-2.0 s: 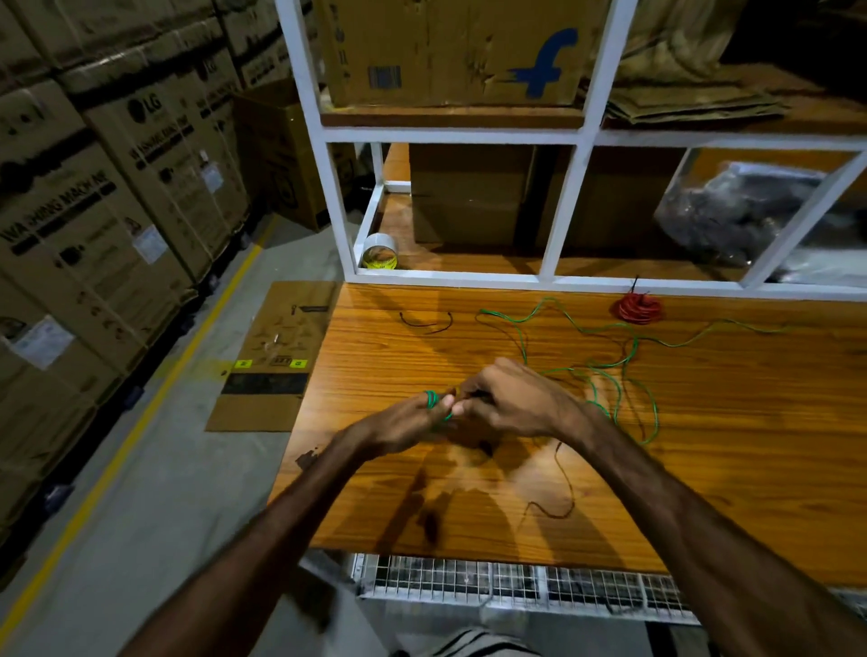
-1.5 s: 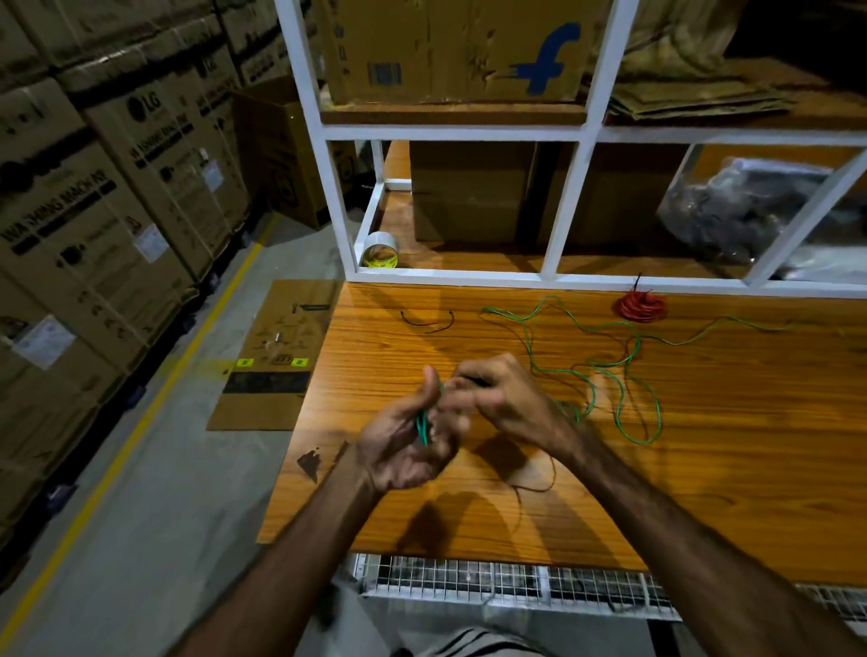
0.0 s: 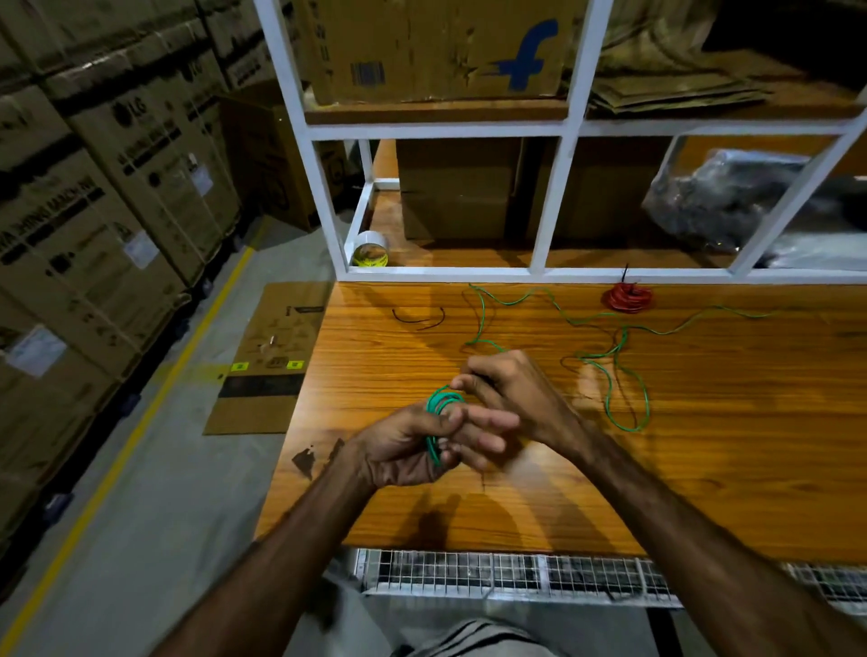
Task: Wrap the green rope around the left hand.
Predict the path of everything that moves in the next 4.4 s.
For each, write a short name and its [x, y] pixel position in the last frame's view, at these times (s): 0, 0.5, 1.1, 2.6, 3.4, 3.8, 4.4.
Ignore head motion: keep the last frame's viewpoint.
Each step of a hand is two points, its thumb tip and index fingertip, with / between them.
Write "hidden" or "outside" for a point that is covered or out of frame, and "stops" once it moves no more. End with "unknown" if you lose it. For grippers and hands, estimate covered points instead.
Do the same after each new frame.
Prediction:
green rope: [439, 412] [412, 376] [426, 387] [446, 445] [416, 376] [431, 387] [426, 411]
left hand: [476, 417]/[517, 424] [441, 375]/[452, 332] [450, 388]/[460, 380] [459, 389]/[501, 457] [445, 368]/[444, 330] [460, 383]/[467, 384] [465, 420]/[495, 382]
right hand: [453, 368]/[471, 386] [453, 396]/[463, 417] [457, 398]/[468, 397] [451, 399]/[469, 406] [444, 410]/[473, 427] [457, 404]/[471, 410] [472, 397]/[477, 406]

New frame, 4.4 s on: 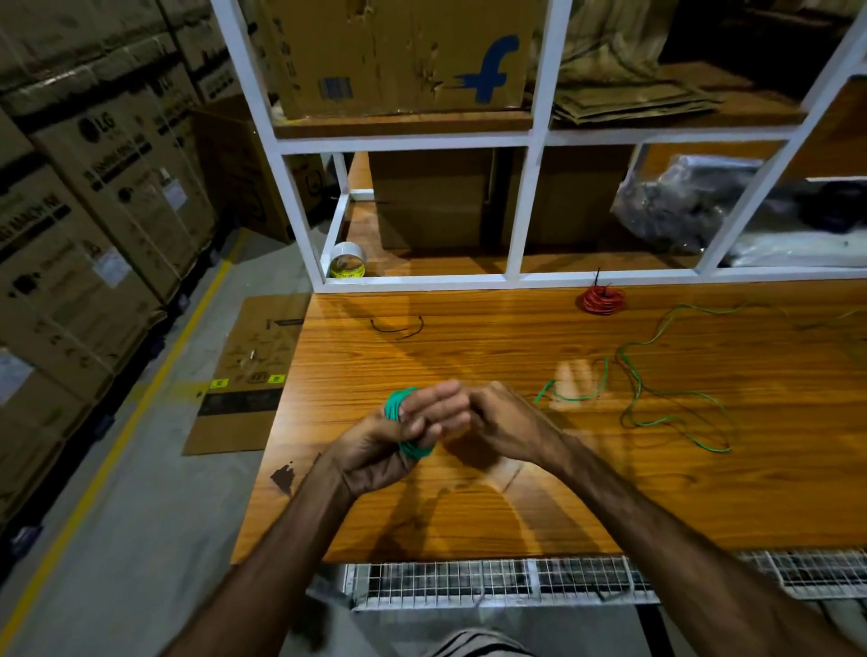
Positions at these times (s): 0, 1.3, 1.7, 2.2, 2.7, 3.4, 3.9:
green rope: [404, 421] [391, 387] [395, 368] [440, 431] [418, 384] [431, 437] [413, 410]
left hand: [441, 429]/[470, 389] [421, 386]/[443, 341] [427, 395]/[407, 333] [459, 469]/[481, 445] [455, 383]/[463, 329] [472, 410]/[478, 439] [445, 413]/[466, 372]
right hand: [449, 405]/[455, 413] [438, 393]/[452, 411] [430, 403]/[443, 407] [439, 407]/[451, 405] [449, 392]/[452, 404] [436, 407]/[450, 409] [441, 391]/[440, 406]

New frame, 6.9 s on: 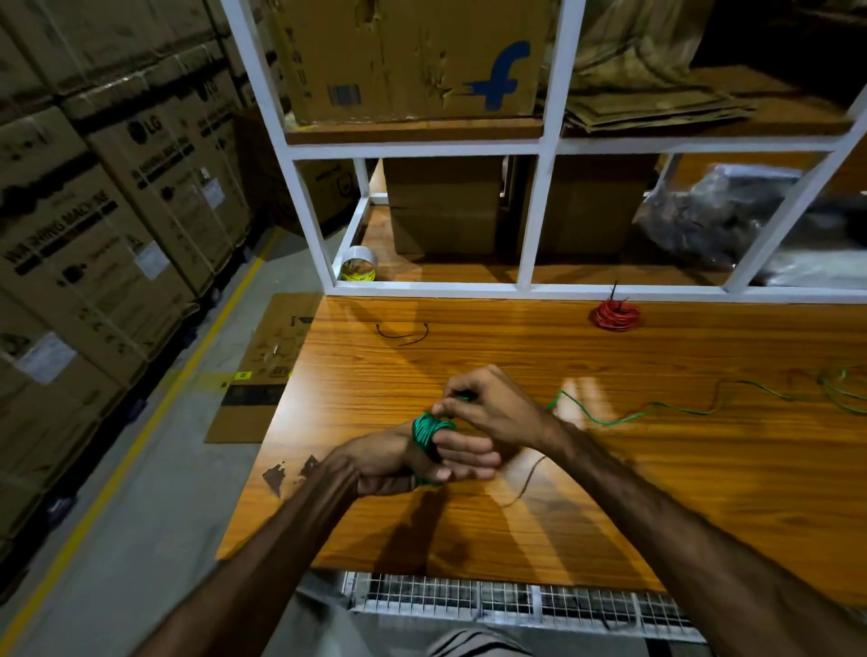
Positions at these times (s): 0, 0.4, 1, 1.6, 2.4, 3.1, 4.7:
green rope: [429, 436] [437, 421] [447, 401] [483, 432] [449, 374] [476, 406] [468, 400]

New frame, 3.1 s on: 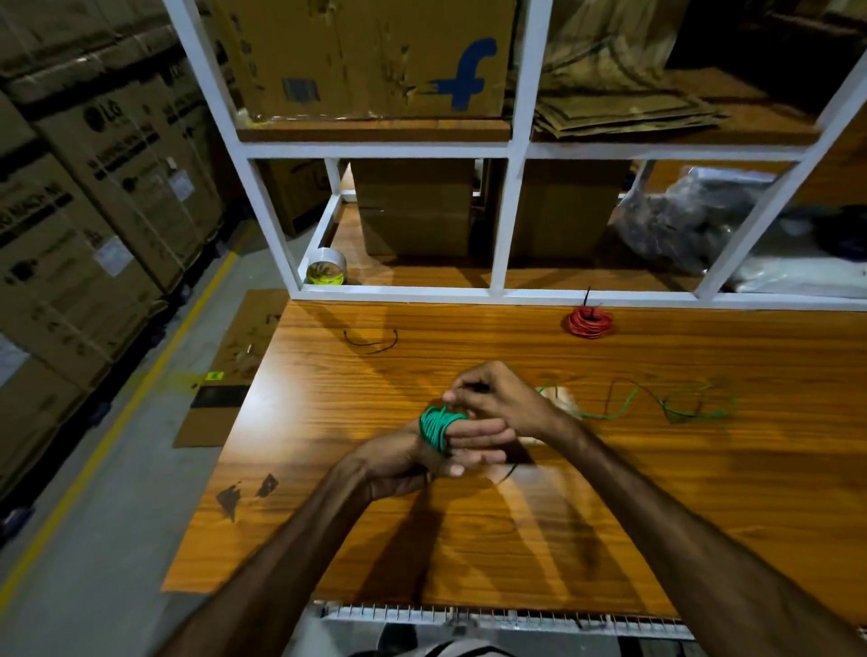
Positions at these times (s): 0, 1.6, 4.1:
left hand: [467, 476]/[504, 427] [458, 440]/[486, 400] [454, 459]/[491, 420]
right hand: [444, 395]/[455, 409] [464, 417]/[452, 410] [440, 389]/[454, 404]

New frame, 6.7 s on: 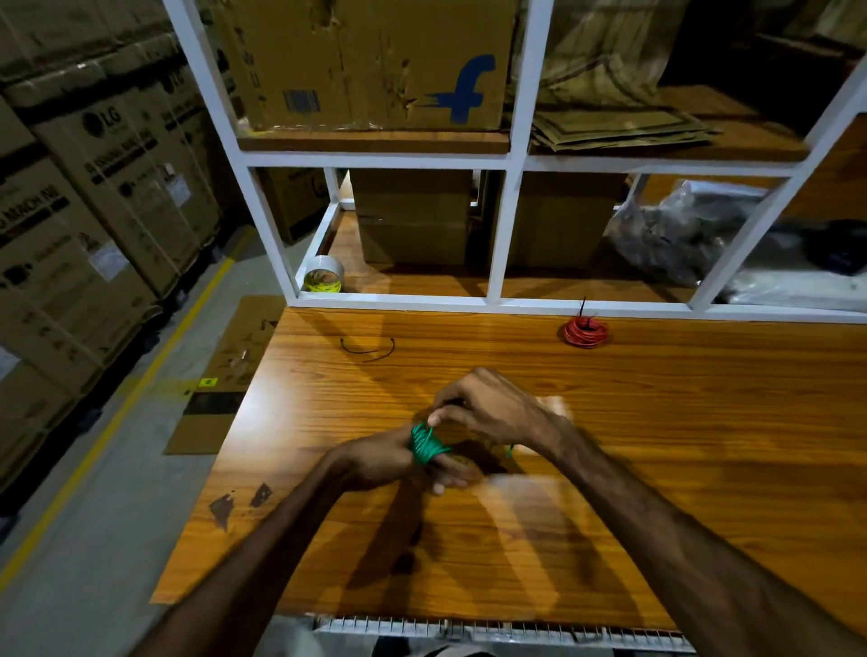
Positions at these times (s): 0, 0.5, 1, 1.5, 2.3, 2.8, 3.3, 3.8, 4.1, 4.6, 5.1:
green rope: [428, 443] [406, 390] [388, 393] [413, 426] [419, 432] [425, 427] [436, 421] [450, 408] [448, 401] [443, 400] [440, 399]
left hand: [438, 486]/[466, 458] [433, 392]/[445, 354] [411, 422]/[421, 365] [436, 473]/[454, 440] [430, 479]/[458, 464] [450, 445]/[466, 424] [455, 429]/[466, 413] [443, 400]/[441, 386] [437, 391]/[432, 372] [431, 384]/[428, 363] [419, 381]/[427, 377]
right hand: [426, 410]/[434, 415] [435, 397]/[431, 401] [426, 415]/[431, 421] [415, 433]/[419, 423] [419, 431]/[419, 412] [419, 409]/[418, 395] [431, 404]/[433, 389] [448, 389]/[451, 379] [446, 382]/[449, 373] [444, 378]/[446, 366] [443, 375]/[440, 370]

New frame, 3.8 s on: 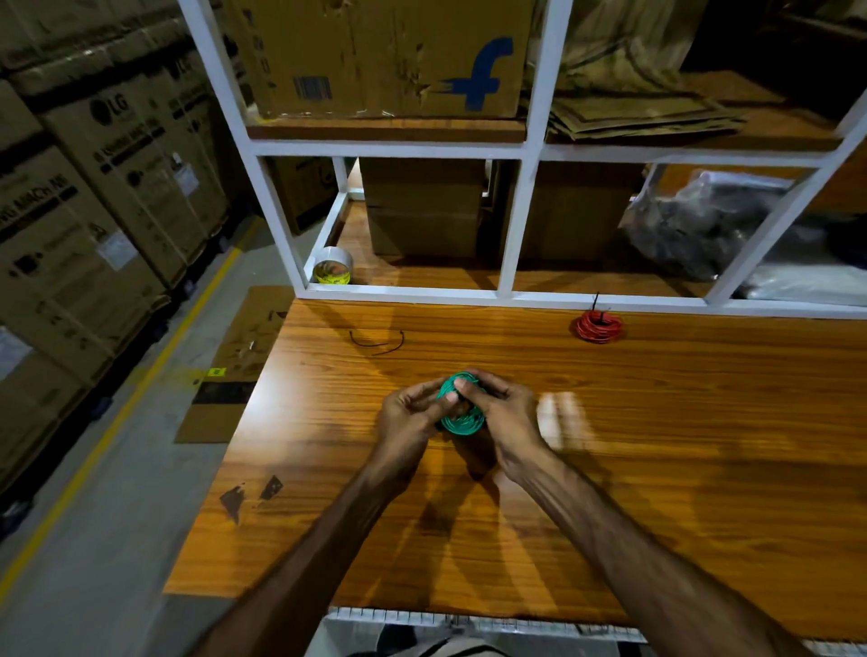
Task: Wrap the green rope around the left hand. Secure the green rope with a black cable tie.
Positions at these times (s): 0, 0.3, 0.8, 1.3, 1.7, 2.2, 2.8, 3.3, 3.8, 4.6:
green rope: [462, 404] [460, 397] [455, 396] [452, 394] [449, 388] [437, 388] [413, 387] [398, 382] [383, 372] [360, 366]
left hand: [455, 396]/[453, 381] [449, 386]/[443, 368] [443, 380]/[441, 359] [431, 377]/[439, 372] [437, 394]/[423, 368] [421, 389]/[416, 369] [391, 378]/[392, 364] [382, 381]/[382, 368] [367, 367]/[367, 363] [341, 361]/[344, 357]
right hand: [460, 385]/[463, 375] [458, 378]/[461, 368] [456, 373]/[458, 362] [455, 370]/[452, 366] [458, 363]/[458, 356] [449, 364]/[449, 357] [427, 365]/[425, 359] [410, 360]/[409, 355] [395, 349]/[392, 347] [399, 340]/[385, 346]

